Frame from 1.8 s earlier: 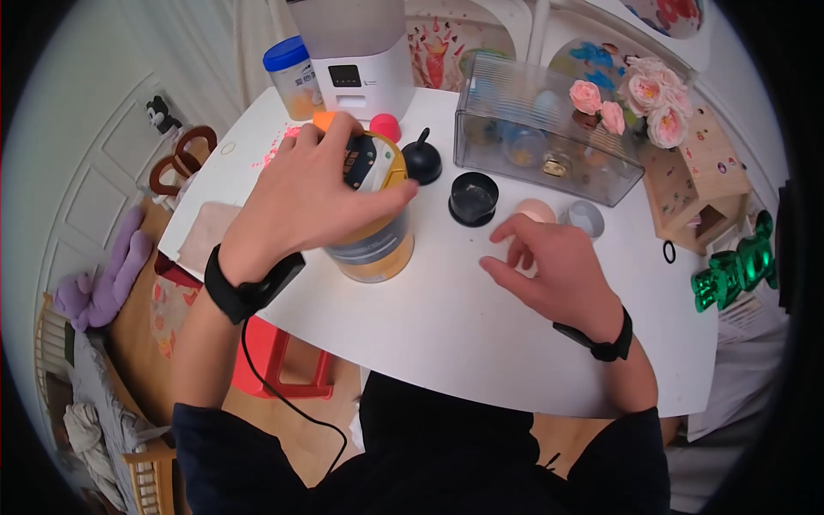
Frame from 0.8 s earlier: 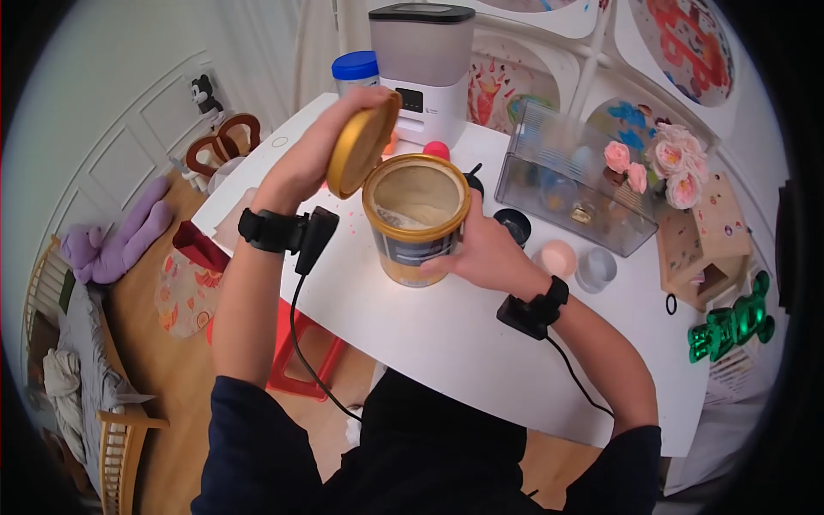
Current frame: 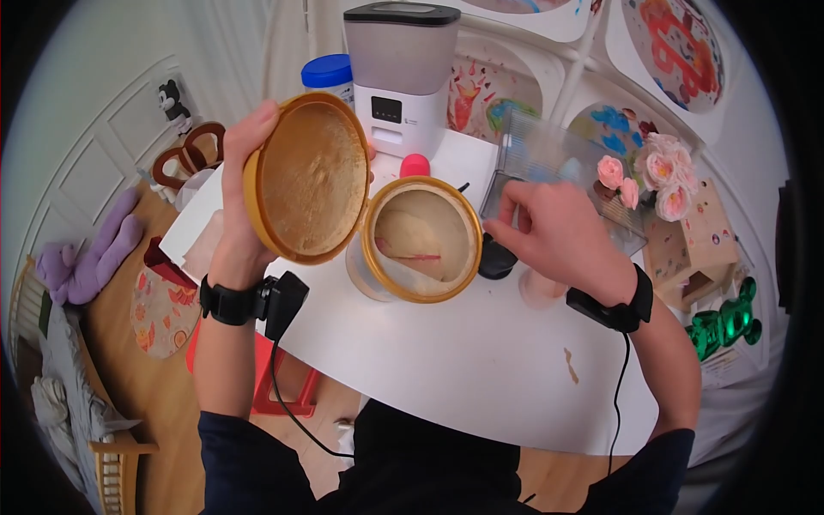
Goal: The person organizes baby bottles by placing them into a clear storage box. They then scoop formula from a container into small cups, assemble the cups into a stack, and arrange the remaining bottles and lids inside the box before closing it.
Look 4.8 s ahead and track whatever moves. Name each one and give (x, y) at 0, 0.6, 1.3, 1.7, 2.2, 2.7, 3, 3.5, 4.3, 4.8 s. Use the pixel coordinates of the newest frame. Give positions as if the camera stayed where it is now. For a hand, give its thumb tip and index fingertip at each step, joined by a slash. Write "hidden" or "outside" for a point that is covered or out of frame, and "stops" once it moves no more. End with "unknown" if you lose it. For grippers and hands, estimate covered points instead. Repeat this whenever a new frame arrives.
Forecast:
formula can with gold hinged lid: (417, 242) (437, 263) (439, 264) (440, 267) (440, 269) (437, 270) (438, 270) (433, 270) (432, 258) (462, 286)
pink measuring scoop: (412, 255) hidden hidden hidden hidden (393, 262) (392, 260) (395, 265) (428, 269) (451, 285)
left hand: (258, 104)/(344, 111) (280, 131)/(377, 134) (283, 129)/(380, 137) (288, 142)/(378, 137) (291, 149)/(371, 135) (300, 145)/(374, 137) (307, 146)/(374, 137) (315, 143)/(375, 141) (310, 132)/(359, 136) (375, 192)/(390, 159)
right hand: (497, 230)/(518, 230) (448, 267)/(449, 265) (431, 258)/(435, 263) (430, 265)/(427, 270) (428, 264)/(427, 270) (438, 262)/(436, 267) (430, 261)/(428, 265) (441, 263)/(442, 262) (587, 218)/(599, 232) (525, 263)/(548, 265)

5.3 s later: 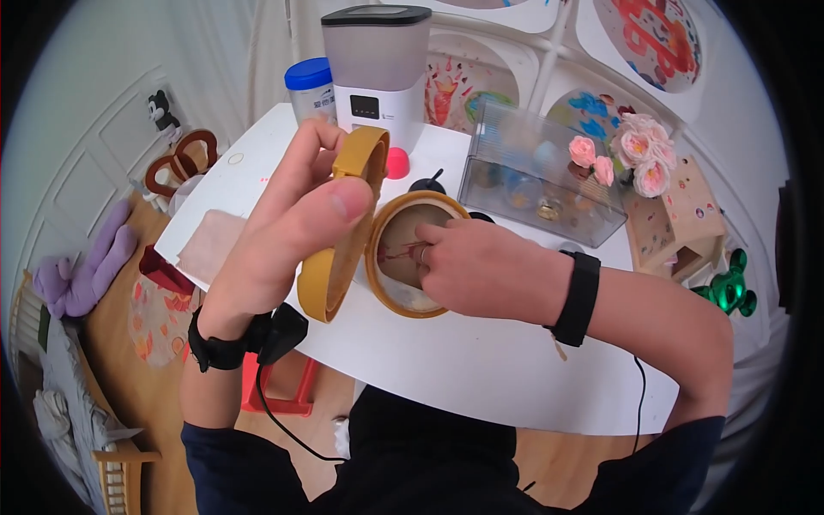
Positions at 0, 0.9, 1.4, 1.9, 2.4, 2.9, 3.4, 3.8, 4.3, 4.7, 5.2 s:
formula can with gold hinged lid: (415, 255) (375, 270) (370, 272) (373, 271) (372, 271) (368, 271) (382, 263) (404, 259) (424, 256) (427, 253) (442, 252)
pink measuring scoop: (402, 252) hidden hidden hidden hidden hidden (405, 248) (430, 253) (426, 253) (439, 270) (458, 270)
left hand: (353, 184)/(356, 160) (358, 219)/(362, 163) (356, 224)/(358, 167) (343, 221)/(362, 163) (335, 223)/(364, 164) (327, 218)/(360, 165) (317, 192)/(356, 159) (336, 185)/(359, 155) (356, 169)/(373, 141) (340, 163)/(372, 140) (347, 159)/(376, 133)
right hand: (453, 282)/(461, 280) (441, 281)/(444, 278) (443, 280)/(445, 277) unknown

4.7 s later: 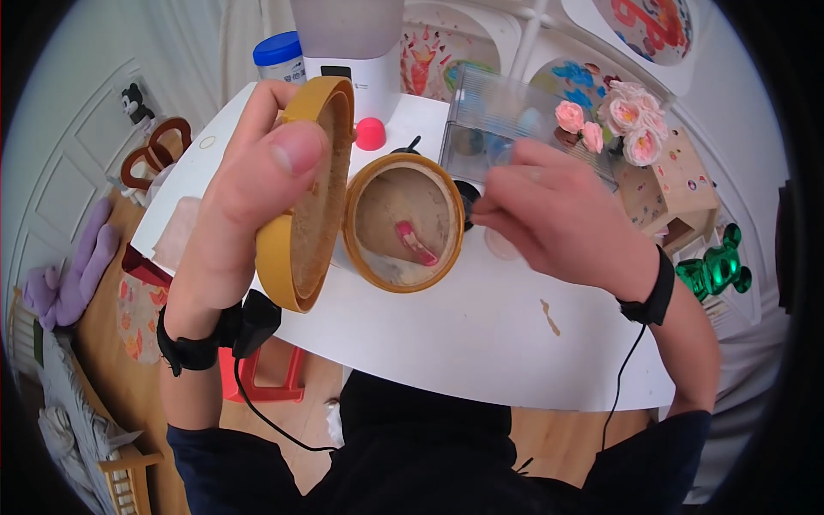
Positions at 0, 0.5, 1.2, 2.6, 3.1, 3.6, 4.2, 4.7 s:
formula can with gold hinged lid: (400, 224) (418, 222) (376, 200) (435, 202) (429, 206) (422, 210) (449, 216) (452, 222)
pink measuring scoop: (416, 243) (438, 243) (405, 220) (428, 237) (424, 234) (420, 223) (416, 260) (428, 253)
left hand: (285, 121)/(335, 102) (291, 115)/(338, 92) (199, 75)/(286, 86) (318, 80)/(349, 90) (311, 93)/(344, 97) (290, 107)/(331, 89) (431, 181)/(367, 113) (451, 190)/(371, 114)
right hand: (489, 221)/(505, 210) (580, 246)/(600, 256) (702, 388)/(694, 406) (459, 253)/(473, 247) (451, 249)/(464, 243) (459, 228)/(461, 220) (455, 262)/(453, 249) (460, 239)/(459, 232)

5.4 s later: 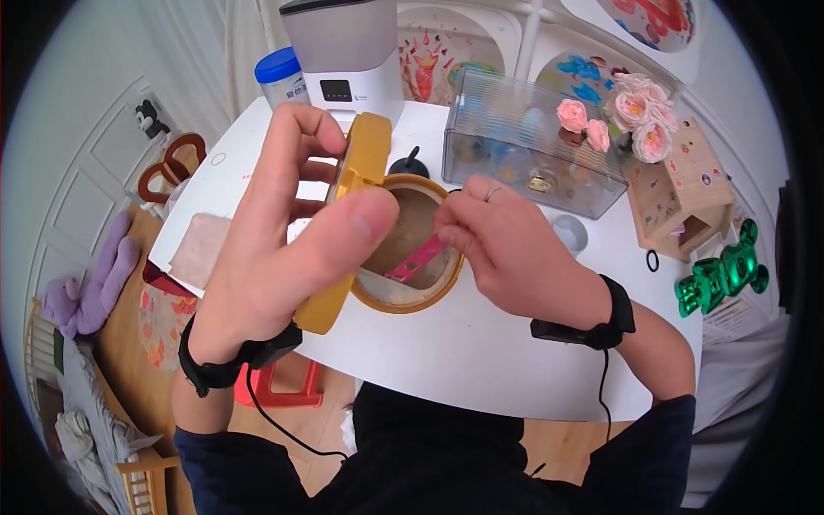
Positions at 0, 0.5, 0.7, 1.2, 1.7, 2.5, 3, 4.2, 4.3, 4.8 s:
formula can with gold hinged lid: (402, 245) (411, 247) (411, 248) (411, 246) (399, 243) (389, 237) (363, 216) (349, 213) stops
pink measuring scoop: (416, 260) (421, 256) (422, 257) (427, 253) (428, 248) (444, 226) (463, 200) (473, 218) stops
left hand: (383, 196)/(343, 132) (394, 185)/(352, 131) (395, 173)/(357, 132) (379, 163)/(357, 133) (344, 157)/(342, 135) (350, 146)/(327, 144) (281, 103)/(295, 129) (245, 101)/(267, 101) stops
right hand: (456, 232)/(451, 231) (457, 228)/(455, 226) (462, 231)/(457, 229) (467, 228)/(464, 229) (468, 216)/(467, 220) (486, 203)/(490, 226) (508, 185)/(510, 206) (497, 230)/(508, 230) (498, 231)/(509, 233) (502, 246)/(503, 241)

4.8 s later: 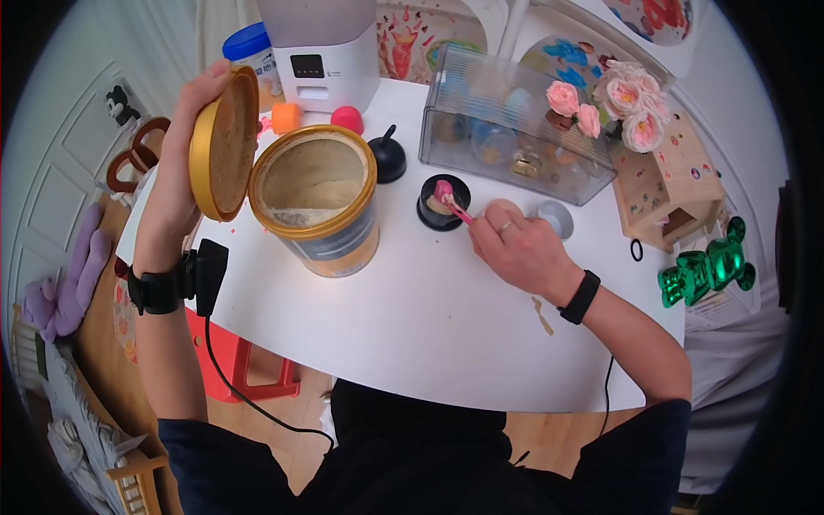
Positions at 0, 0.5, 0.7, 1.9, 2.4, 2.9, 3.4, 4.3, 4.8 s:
formula can with gold hinged lid: (318, 200) (321, 201) (333, 201) (447, 252) (467, 258) (468, 258) (432, 241) (439, 245) (410, 232)
pink measuring scoop: (455, 205) (469, 188) (485, 162) (418, 258) (445, 273) (460, 260) (457, 247) (459, 256) (457, 239)
left hand: (203, 77)/(234, 73) (208, 79)/(228, 71) (200, 77)/(227, 64) (426, 146)/(389, 90) (490, 167)/(408, 100) (460, 119)/(408, 92) (414, 32)/(398, 35) (347, 74)/(387, 81) (320, 76)/(364, 100)
right hand: (485, 233)/(487, 228) (500, 198)/(511, 200) (528, 170)/(532, 176) (456, 261)/(461, 253) (488, 262)/(487, 258) (507, 233)/(501, 235) (508, 223)/(513, 224) (509, 225)/(508, 225) (510, 204)/(510, 212)

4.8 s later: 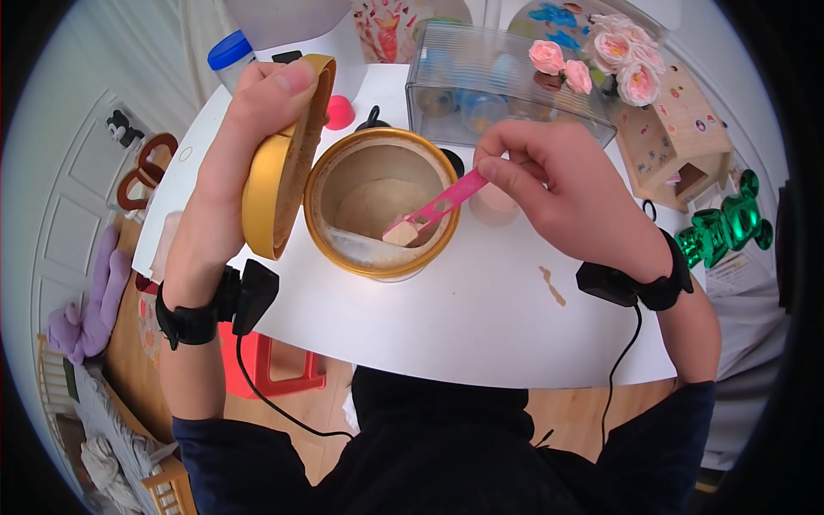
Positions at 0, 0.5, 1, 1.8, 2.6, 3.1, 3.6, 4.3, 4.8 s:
formula can with gold hinged lid: (381, 205) (370, 200) (371, 199) (378, 197) (378, 198) (380, 198) (379, 197) (373, 200) (410, 198)
pink measuring scoop: (436, 209) (432, 138) (518, 140) (522, 196) (518, 198) (519, 197) (519, 196) (534, 188) (529, 145)
left hand: (264, 70)/(323, 84) (249, 69)/(291, 85) (253, 74)/(294, 88) (256, 67)/(302, 86) (260, 66)/(305, 90) (268, 65)/(306, 88) (267, 66)/(304, 87) (252, 78)/(289, 78) (247, 48)/(316, 41)
right hand: (488, 166)/(490, 174) (488, 111)/(489, 134) (565, 133)/(566, 154) (549, 205)/(562, 208) (557, 228)/(558, 228) (557, 222)/(564, 228) (553, 225)/(563, 232) (570, 197)/(575, 205) (588, 157)/(598, 169)

